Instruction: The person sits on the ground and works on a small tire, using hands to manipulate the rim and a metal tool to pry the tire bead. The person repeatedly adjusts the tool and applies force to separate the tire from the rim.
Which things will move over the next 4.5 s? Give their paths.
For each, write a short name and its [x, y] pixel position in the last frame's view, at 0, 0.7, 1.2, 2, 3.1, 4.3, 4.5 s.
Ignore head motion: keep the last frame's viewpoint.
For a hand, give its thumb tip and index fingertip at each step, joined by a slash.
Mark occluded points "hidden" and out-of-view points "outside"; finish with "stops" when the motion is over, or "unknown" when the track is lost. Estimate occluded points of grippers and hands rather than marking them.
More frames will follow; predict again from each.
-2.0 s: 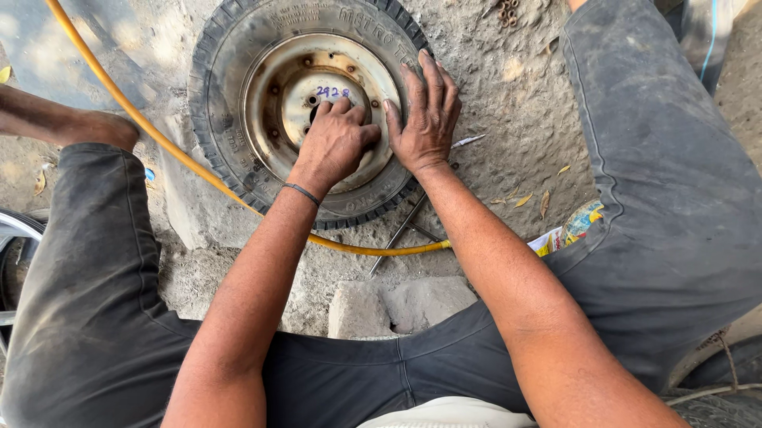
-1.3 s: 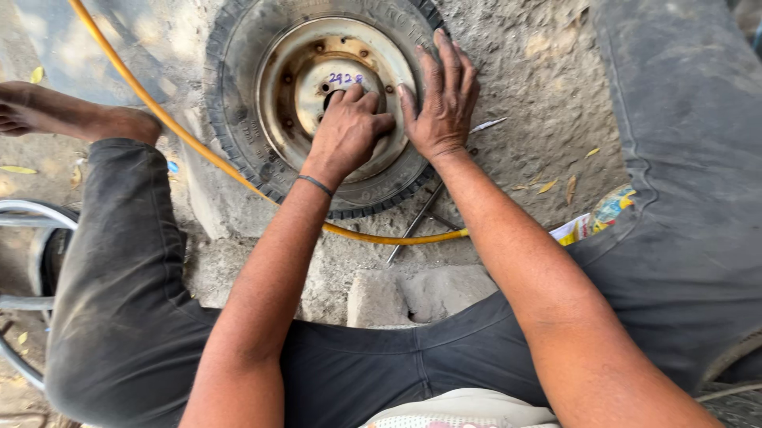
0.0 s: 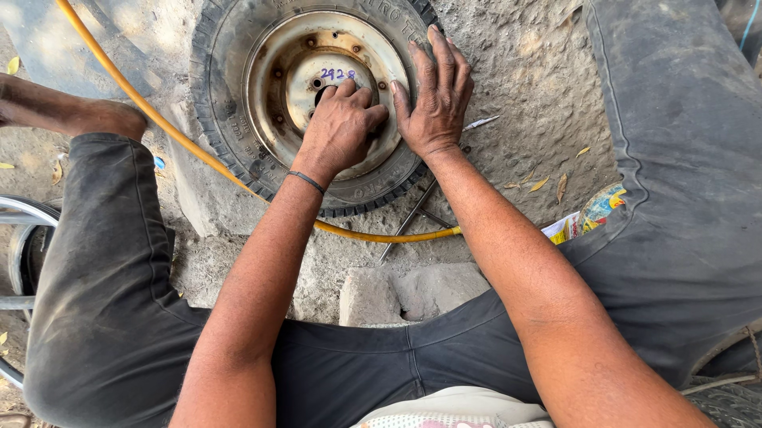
left hand: [369, 129]/[379, 122] [374, 126]/[384, 123] [370, 124]/[380, 125] [366, 145]/[377, 140] [288, 150]/[299, 125] [266, 137]/[271, 137] [279, 152]/[276, 144]
right hand: [394, 84]/[415, 46] [398, 83]/[418, 44] [396, 84]/[418, 46] [468, 12]/outside outside [401, 95]/[403, 81] [405, 83]/[409, 73]

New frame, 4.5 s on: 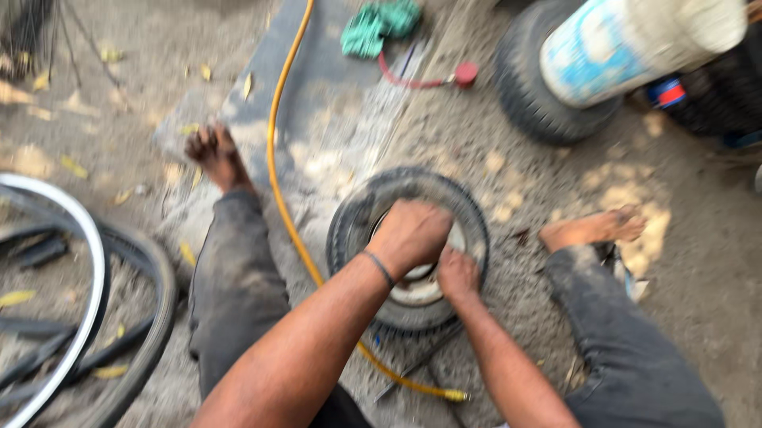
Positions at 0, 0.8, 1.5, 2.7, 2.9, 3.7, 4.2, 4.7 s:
left hand: [439, 236]/[436, 232] [423, 245]/[430, 240] [422, 240]/[432, 235] [420, 243]/[425, 238] [423, 247]/[426, 240] stops

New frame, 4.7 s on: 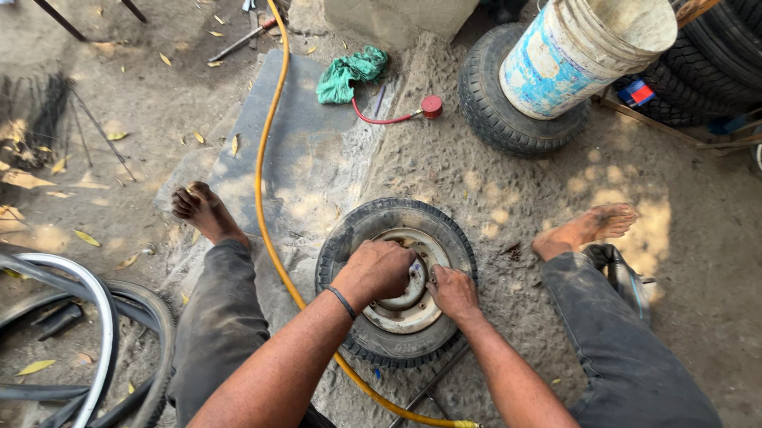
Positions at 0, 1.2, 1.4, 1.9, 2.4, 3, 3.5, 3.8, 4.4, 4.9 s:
left hand: [395, 273]/[402, 266] [396, 280]/[394, 273] [397, 273]/[398, 266] [405, 283]/[408, 266] [417, 296]/[425, 278] [423, 302]/[420, 284] [418, 302]/[420, 285] [412, 279]/[414, 268] [365, 241]/[356, 210] [361, 269]/[313, 227]
right hand: [428, 283]/[435, 271] [431, 281]/[432, 275] [422, 279]/[428, 272] [507, 279]/[515, 275] [502, 262]/[510, 252] [505, 260]/[511, 258] [513, 265]/[514, 261] [494, 260]/[498, 263] [413, 235]/[415, 235] [362, 267]/[367, 265]

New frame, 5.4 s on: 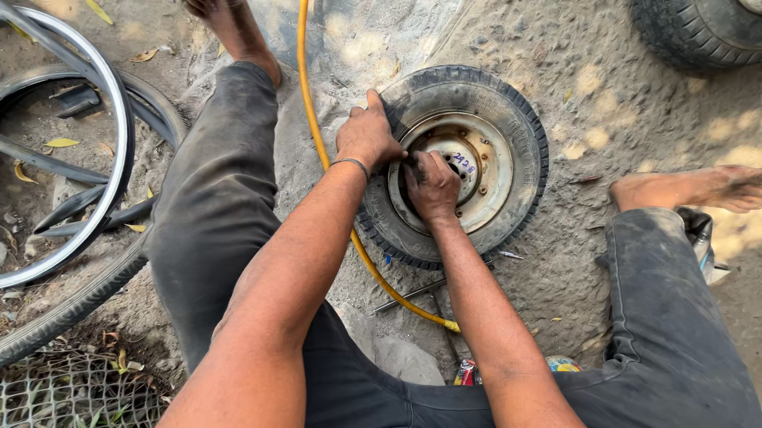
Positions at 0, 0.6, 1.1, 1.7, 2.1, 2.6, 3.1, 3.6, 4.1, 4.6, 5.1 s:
handful of small rusty nuts: hidden hidden [430, 159] [448, 184] [446, 176] [441, 188] [446, 185] [452, 182] [461, 182] [464, 179] hidden
left hand: [408, 156]/[369, 92] [406, 156]/[371, 101] [405, 124]/[376, 79] [447, 82]/[421, 39] [497, 111]/[484, 65] [498, 103]/[479, 68] [500, 112]/[487, 70] [497, 117]/[482, 80] [491, 119]/[478, 80] [484, 122]/[475, 85] [486, 102]/[472, 61]
right hand: [408, 160]/[417, 159] [410, 167]/[417, 155] [414, 166]/[427, 152] [447, 176]/[448, 171] [444, 173]/[442, 167] [446, 176]/[444, 168] [447, 185]/[439, 183] [455, 178]/[448, 168] [470, 175]/[464, 169] [475, 169]/[470, 167] [462, 160]/[462, 159]

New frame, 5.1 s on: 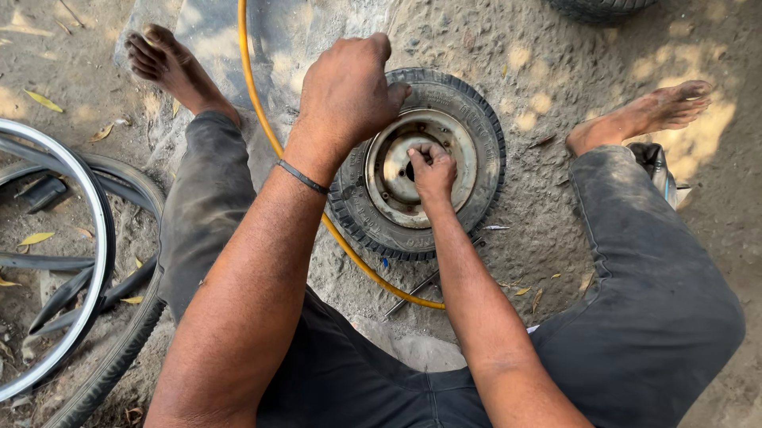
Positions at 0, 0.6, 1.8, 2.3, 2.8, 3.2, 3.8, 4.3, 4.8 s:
left hand: [403, 93]/[380, 61] [405, 101]/[365, 81] [377, 144]/[332, 98] [379, 143]/[332, 102] [383, 145]/[333, 102] [381, 145]/[335, 103] [381, 149]/[333, 104] [384, 148]/[340, 109] [378, 148]/[341, 107]
right hand: [413, 152]/[413, 151] [399, 136]/[405, 133] [414, 150]/[414, 143] [395, 144]/[402, 137] [389, 145]/[403, 139] [388, 147]/[401, 137] [387, 149]/[399, 141] [430, 172]/[428, 153] [437, 166]/[434, 152]

